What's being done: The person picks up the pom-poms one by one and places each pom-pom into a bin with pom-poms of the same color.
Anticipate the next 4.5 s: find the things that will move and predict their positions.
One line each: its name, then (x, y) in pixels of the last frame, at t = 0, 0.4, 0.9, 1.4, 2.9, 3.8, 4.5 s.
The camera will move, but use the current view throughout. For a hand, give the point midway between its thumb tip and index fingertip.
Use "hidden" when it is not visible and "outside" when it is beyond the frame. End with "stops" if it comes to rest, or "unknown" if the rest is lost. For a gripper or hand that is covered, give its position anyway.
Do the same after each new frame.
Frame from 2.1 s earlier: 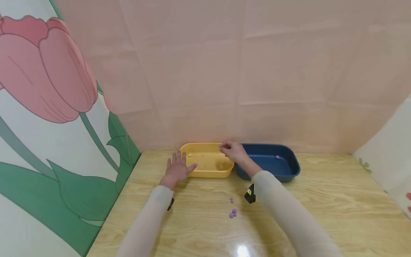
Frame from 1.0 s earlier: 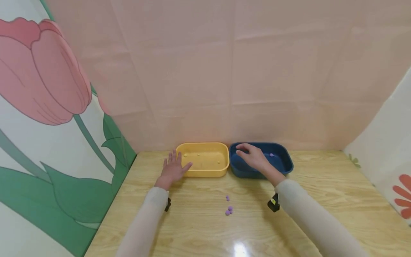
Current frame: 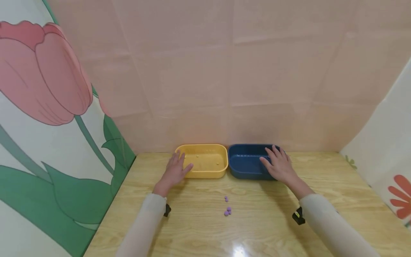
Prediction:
left hand: (195, 159) (204, 162) (210, 164) (220, 175) (233, 198) stops
right hand: (271, 153) (276, 156) (277, 157) stops

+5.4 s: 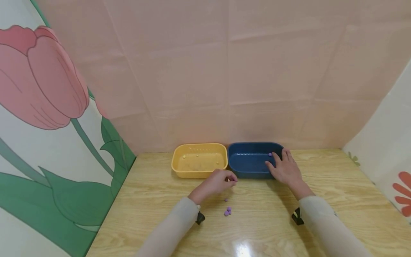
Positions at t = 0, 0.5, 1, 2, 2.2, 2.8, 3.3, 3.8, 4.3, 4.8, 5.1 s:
small purple pom-pom: (236, 183) (241, 174) (244, 166) stops
left hand: (244, 183) (250, 174) (253, 166) (249, 152) (248, 153) (243, 161) (244, 173) (240, 184) (237, 195) (235, 200) (235, 201)

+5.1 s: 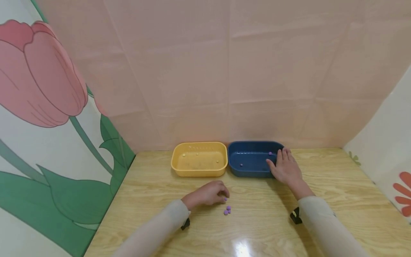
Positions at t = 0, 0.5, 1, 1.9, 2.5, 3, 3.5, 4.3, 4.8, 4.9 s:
small purple pom-pom: (226, 199) (227, 199) (228, 198) (237, 179) (239, 168) (238, 161) (238, 157) (236, 155) hidden hidden
left hand: (235, 201) (235, 201) (236, 200) (244, 180) (247, 170) (246, 162) (247, 158) (245, 156) (245, 160) (245, 161)

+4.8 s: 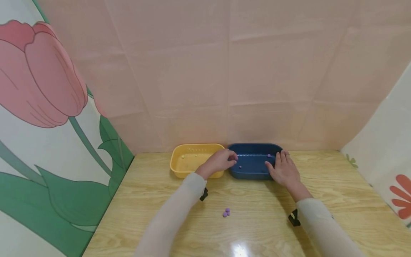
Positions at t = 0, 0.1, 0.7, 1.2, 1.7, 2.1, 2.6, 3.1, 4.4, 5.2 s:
larger purple pom-pom: (227, 210) (227, 210) (227, 210) (227, 210) (227, 210) (227, 210) (227, 210) (228, 210) (228, 200) (236, 185)
left hand: (244, 162) (244, 163) (243, 173) (241, 183) (237, 192) (235, 200) (235, 210) (237, 210) (236, 202) (245, 185)

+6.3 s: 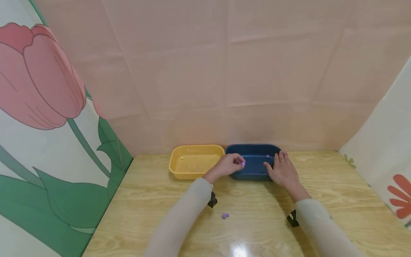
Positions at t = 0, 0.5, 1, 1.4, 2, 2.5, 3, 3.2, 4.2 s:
larger purple pom-pom: (243, 164) (246, 161) (246, 158) (260, 172) hidden hidden hidden hidden hidden
left hand: (252, 165) (255, 161) (255, 159) (254, 159) (252, 167) (249, 177) (247, 185) (247, 189) (235, 207)

